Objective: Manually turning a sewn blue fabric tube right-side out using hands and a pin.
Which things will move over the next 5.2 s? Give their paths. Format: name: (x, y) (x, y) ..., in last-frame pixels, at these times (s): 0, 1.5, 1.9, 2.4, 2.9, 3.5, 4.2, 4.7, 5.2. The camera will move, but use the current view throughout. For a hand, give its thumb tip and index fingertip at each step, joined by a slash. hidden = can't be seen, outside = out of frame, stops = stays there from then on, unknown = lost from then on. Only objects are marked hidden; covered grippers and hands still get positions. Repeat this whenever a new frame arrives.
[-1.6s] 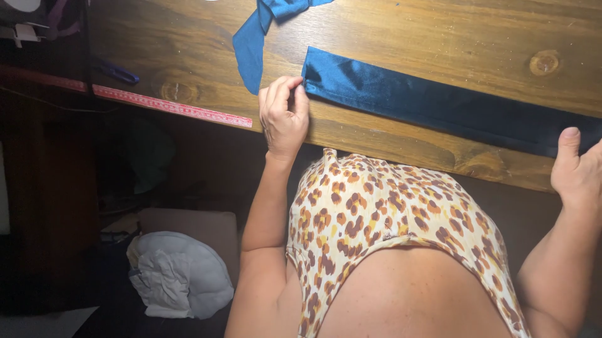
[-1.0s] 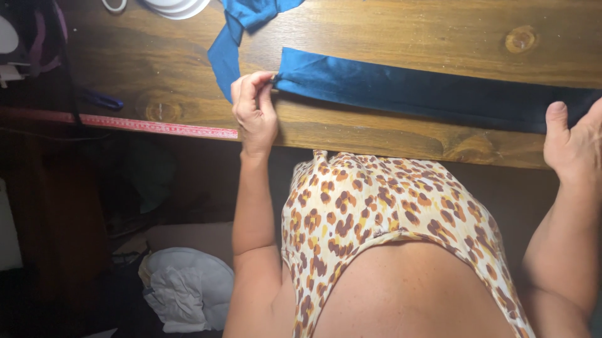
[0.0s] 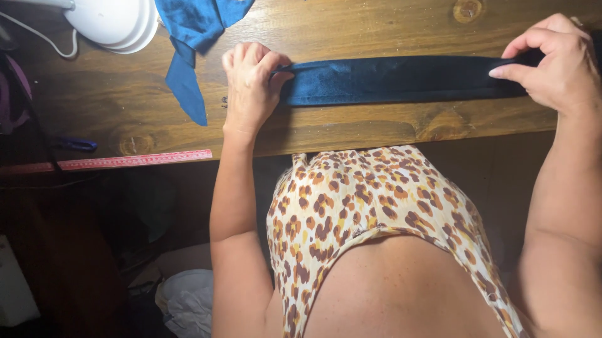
blue satin fabric strip: (414, 79) (408, 103) (400, 99) (356, 99) (368, 84) (379, 117) (321, 54) (343, 51) (336, 69)
left hand: (292, 73)/(285, 58) (359, 117)/(367, 79) (383, 140)/(407, 103) (356, 136)/(356, 85) (364, 113)/(368, 54) (357, 132)/(367, 131) (277, 99)/(267, 101) (348, 12)/outside (361, 10)/(359, 8)
right hand: (492, 72)/(507, 52) (473, 108)/(470, 110) (498, 103)/(495, 96) (446, 138)/(455, 96) (540, 159)/(517, 155) outside outside (379, 5)/outside (380, 11)/outside

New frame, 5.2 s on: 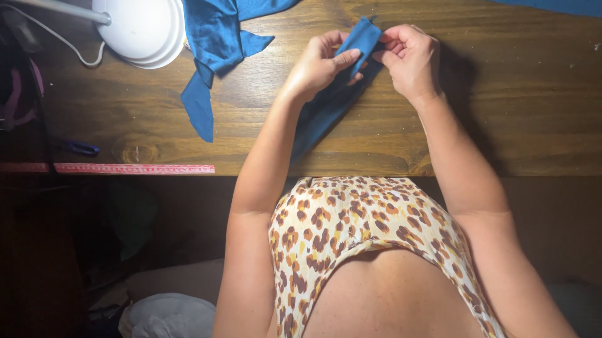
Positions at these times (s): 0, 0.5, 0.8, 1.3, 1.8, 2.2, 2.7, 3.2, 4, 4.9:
left hand: (359, 52)/(357, 50) (356, 44)/(356, 49) (357, 41)/(355, 46) (361, 39)/(350, 41) (365, 54)/(352, 37) (365, 42)/(367, 30) (366, 46)/(369, 33) (370, 42)/(372, 37) (369, 44)/(370, 29) (372, 37)/(365, 41)
right hand: (375, 54)/(379, 41) (379, 52)/(380, 45) (385, 54)/(387, 51) (383, 53)/(388, 53) (384, 48)/(389, 48) (389, 46)/(389, 43) (385, 56)/(395, 52) (387, 48)/(391, 47) (391, 50)/(394, 45) (393, 54)/(398, 53)

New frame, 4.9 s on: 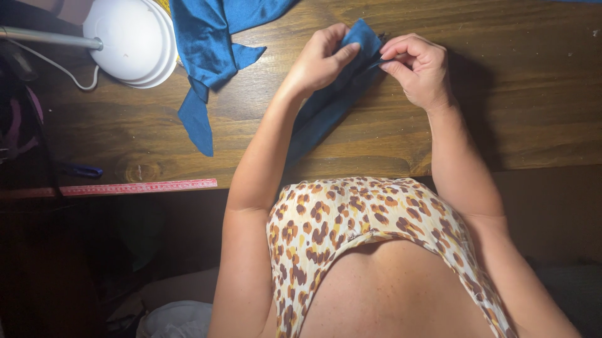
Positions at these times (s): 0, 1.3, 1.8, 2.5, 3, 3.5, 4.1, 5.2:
blue satin fabric strip: (337, 100) (341, 103) (344, 109) (346, 109) (347, 108) (349, 111) (387, 73) (382, 77)
left hand: (360, 46)/(354, 50) (363, 49)/(362, 43) (379, 70)/(368, 41) (370, 70)/(372, 34) (377, 69)/(370, 30) (373, 79)/(363, 60) (374, 86)/(383, 80) (378, 88)/(378, 86)
right hand: (381, 60)/(385, 59) (389, 68)/(394, 66) (389, 67)/(396, 71) (393, 60)/(396, 55) (397, 58)/(399, 55) (397, 68)/(390, 61) (410, 66)/(405, 59) (387, 59)/(392, 59)

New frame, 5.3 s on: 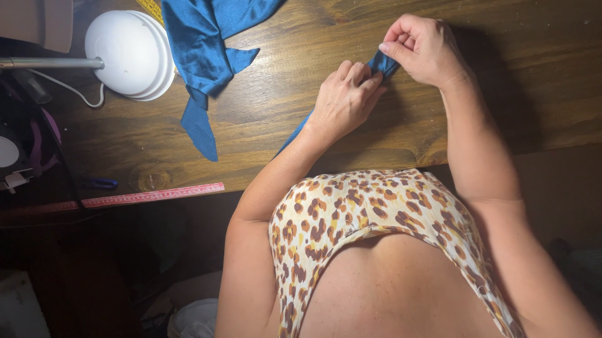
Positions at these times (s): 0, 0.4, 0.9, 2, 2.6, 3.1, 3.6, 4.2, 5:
blue satin fabric strip: (379, 68) (380, 65) (384, 62) (374, 68) (366, 87) (375, 91) (377, 95) (370, 95) (370, 115)
left hand: (380, 85)/(377, 77) (379, 91)/(380, 75) (381, 83)/(382, 75) (379, 84)/(377, 75) (383, 91)/(379, 80) (386, 97)/(373, 89) (391, 104)/(380, 93) (385, 95)/(382, 89) (396, 98)/(392, 86)
right hand: (383, 48)/(389, 46) (537, 241)/(518, 219) (415, 86)/(415, 71) (380, 61)/(383, 47) (385, 85)/(399, 66) (392, 104)/(408, 83) (399, 77)/(405, 65) (407, 91)/(416, 70) (390, 90)/(414, 67)

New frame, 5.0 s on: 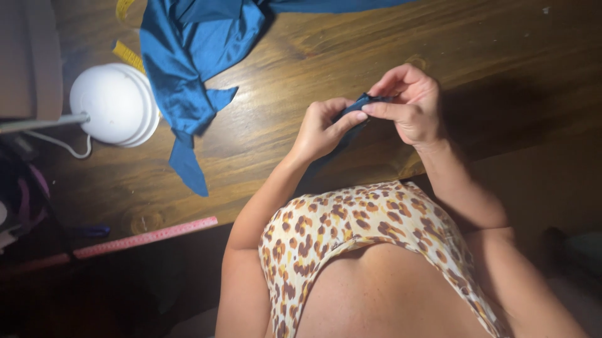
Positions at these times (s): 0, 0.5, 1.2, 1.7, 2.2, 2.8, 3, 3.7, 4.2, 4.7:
blue satin fabric strip: (348, 131) (341, 131) (345, 125) (349, 126) (344, 129) (346, 126) (344, 126) (343, 133) (346, 90) (336, 105)
left hand: (369, 114)/(364, 104) (355, 102)/(354, 98) (358, 91)/(358, 85) (359, 89)/(357, 79) (353, 87)/(351, 77) (347, 85)/(346, 77) (345, 84)/(345, 75) (346, 80)/(352, 76) (348, 103)/(330, 80) (303, 127)/(295, 118)

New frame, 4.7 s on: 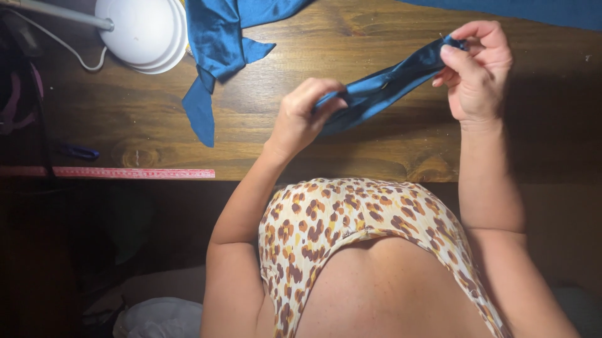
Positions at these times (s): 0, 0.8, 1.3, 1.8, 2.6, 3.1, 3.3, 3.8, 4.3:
blue satin fabric strip: (381, 90) (393, 72) (400, 65) (391, 66) (392, 73) (395, 71) (417, 68) (458, 47) (401, 72)
left hand: (341, 103)/(336, 91) (311, 78)/(310, 71) (317, 74)/(314, 71) (312, 69)/(303, 47) (324, 91)/(320, 59) (342, 60)/(337, 44) (395, 71)/(393, 30) (373, 93)/(381, 94) (311, 45)/(309, 2)
right hand: (442, 49)/(455, 37) (464, 57)/(473, 49) (482, 49)/(480, 33) (466, 76)/(476, 61) (453, 81)/(455, 75) (454, 77)/(464, 57) (470, 67)/(471, 49) (549, 3)/outside (490, 55)/(495, 41)

